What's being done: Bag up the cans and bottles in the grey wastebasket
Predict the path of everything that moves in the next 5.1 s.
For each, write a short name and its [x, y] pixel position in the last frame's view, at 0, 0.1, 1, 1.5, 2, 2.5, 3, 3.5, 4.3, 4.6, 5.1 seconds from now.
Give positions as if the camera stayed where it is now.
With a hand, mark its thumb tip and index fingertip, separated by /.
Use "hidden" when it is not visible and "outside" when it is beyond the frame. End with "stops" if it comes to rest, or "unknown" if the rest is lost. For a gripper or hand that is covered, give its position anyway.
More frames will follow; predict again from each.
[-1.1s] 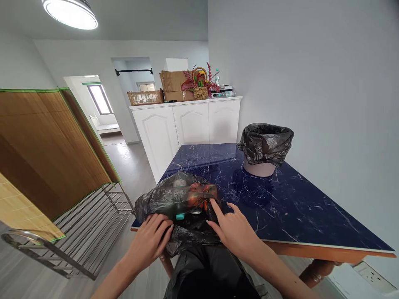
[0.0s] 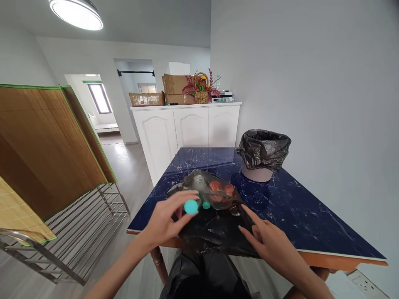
black plastic bag: [212, 218] [212, 218] [193, 210] [195, 210] [201, 196] [194, 210] [202, 213] [209, 215] [215, 216] [214, 215] [218, 220]
clear bottle with teal cap: [192, 202] [176, 187] [163, 165] stops
clear bottle with teal cap: [203, 191] [203, 191] [200, 188] [201, 195] [173, 186] [151, 179] [158, 176] stops
orange soda can: [231, 198] [231, 198] [231, 198] [231, 198] [231, 198] [231, 198] hidden hidden hidden hidden [232, 189]
left hand: [192, 212]/[197, 200] [172, 187]/[174, 176] [167, 160]/[160, 157] [156, 172]/[152, 167] unknown
right hand: [242, 227]/[242, 203] [244, 223]/[243, 202] [204, 207]/[200, 199] [205, 212]/[199, 206] [196, 249]/[184, 223] [211, 223]/[194, 208] [215, 210]/[210, 195] [210, 210]/[209, 194] [212, 202]/[208, 193] [213, 200]/[206, 196] [228, 201]/[224, 199]

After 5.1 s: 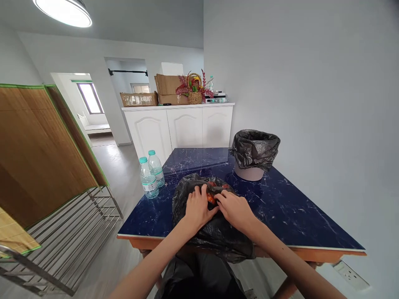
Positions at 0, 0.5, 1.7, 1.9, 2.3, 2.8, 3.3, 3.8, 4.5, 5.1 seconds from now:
black plastic bag: [211, 221] [217, 220] [215, 214] [215, 214] [215, 214] [215, 214] [215, 214] [215, 214] [213, 212] [221, 223]
orange soda can: [210, 199] [206, 201] [140, 200] stops
orange soda can: [224, 190] [228, 195] [232, 195] [233, 198] [222, 237] [135, 218] [126, 215] stops
left hand: [216, 205]/[208, 186] [205, 203]/[202, 183] [149, 196]/[126, 177] unknown
right hand: [220, 202]/[216, 200] [227, 200]/[226, 185] [232, 201]/[233, 187] [235, 203]/[235, 188] [222, 250]/[219, 214] [242, 218]/[234, 197] [252, 213]/[246, 196] [249, 211]/[244, 196] [234, 203]/[229, 201] [267, 234]/[255, 229]

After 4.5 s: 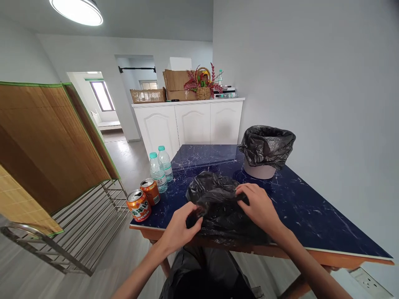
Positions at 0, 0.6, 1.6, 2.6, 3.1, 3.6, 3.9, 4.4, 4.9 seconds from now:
black plastic bag: [221, 208] [229, 219] [218, 207] [225, 215] [229, 215] [245, 207] [232, 211] [225, 213] [220, 221]
left hand: [202, 220]/[204, 218] [215, 199]/[218, 187] [199, 208]/[199, 194] [194, 213]/[197, 200] [189, 235]/[192, 226] [196, 213]/[203, 199] [197, 220]/[206, 207] [185, 241]/[195, 219] [192, 233]/[196, 223]
right hand: [243, 199]/[238, 198] [278, 233]/[264, 227] [244, 250]/[230, 227] [283, 266]/[260, 237] [274, 209]/[269, 215] [208, 216]/[203, 195] [213, 206]/[212, 193] [234, 200]/[232, 188] [201, 227]/[193, 222]

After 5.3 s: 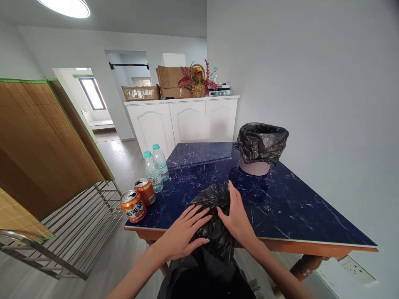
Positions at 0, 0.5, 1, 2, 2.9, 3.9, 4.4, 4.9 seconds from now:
black plastic bag: [213, 218] [215, 215] [211, 213] [208, 207] [208, 207] [219, 207] [222, 207] [284, 199]
left hand: [207, 242]/[214, 217] [203, 251]/[210, 215] [200, 207]/[199, 189] [202, 214]/[207, 203] [206, 225]/[206, 203] [216, 210]/[216, 195] [189, 199]/[192, 193] [190, 200]/[193, 199]
right hand: [220, 203]/[224, 183] [240, 246]/[213, 228] [223, 218]/[216, 198] [218, 212]/[212, 199] [215, 214]/[215, 200] [223, 206]/[225, 194] [235, 204]/[238, 197] [290, 185]/[298, 176]

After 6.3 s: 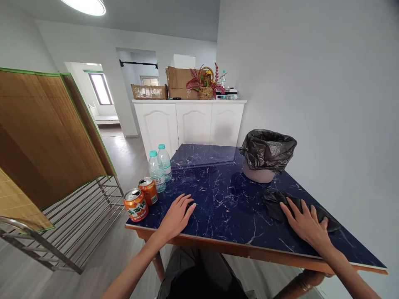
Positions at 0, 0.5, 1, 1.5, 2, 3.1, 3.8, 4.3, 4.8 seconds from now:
clear bottle with teal cap: [165, 163] [165, 163] [165, 163] [165, 163] [165, 163] [193, 106] [216, 148] [214, 151] [212, 153]
grey wastebasket with black liner: [265, 156] [263, 156] [243, 161] [223, 173] stops
left hand: [195, 206]/[195, 202] [194, 207]/[195, 202] [194, 207]/[195, 202] [208, 194]/[212, 182] [193, 218]/[199, 212] [183, 97]/[177, 86] [218, 153]/[218, 145] [223, 156]/[222, 155] [208, 154]/[206, 148]
right hand: [284, 211]/[285, 198] [272, 151]/[276, 139] [250, 151]/[256, 149] [234, 167]/[238, 160] [247, 193]/[248, 189] [240, 209]/[237, 209] stops

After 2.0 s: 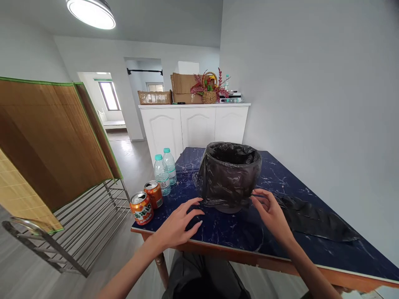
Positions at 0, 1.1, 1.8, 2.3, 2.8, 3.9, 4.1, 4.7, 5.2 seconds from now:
clear bottle with teal cap: [170, 166] [196, 111] [220, 152] [218, 154] [216, 157] stops
clear bottle with teal cap: [162, 175] [162, 175] [162, 175] [162, 175] [162, 175] [226, 112] [230, 141] [224, 157] [224, 157]
left hand: [199, 222]/[204, 216] [188, 102]/[182, 92] [223, 156]/[222, 148] [228, 159]/[227, 158] [213, 158]/[211, 151] [205, 101]/[198, 90] [224, 129]/[220, 122] [213, 139]/[211, 137] [160, 196]/[161, 181]
right hand: [253, 197]/[255, 193] [247, 214]/[244, 214] stops

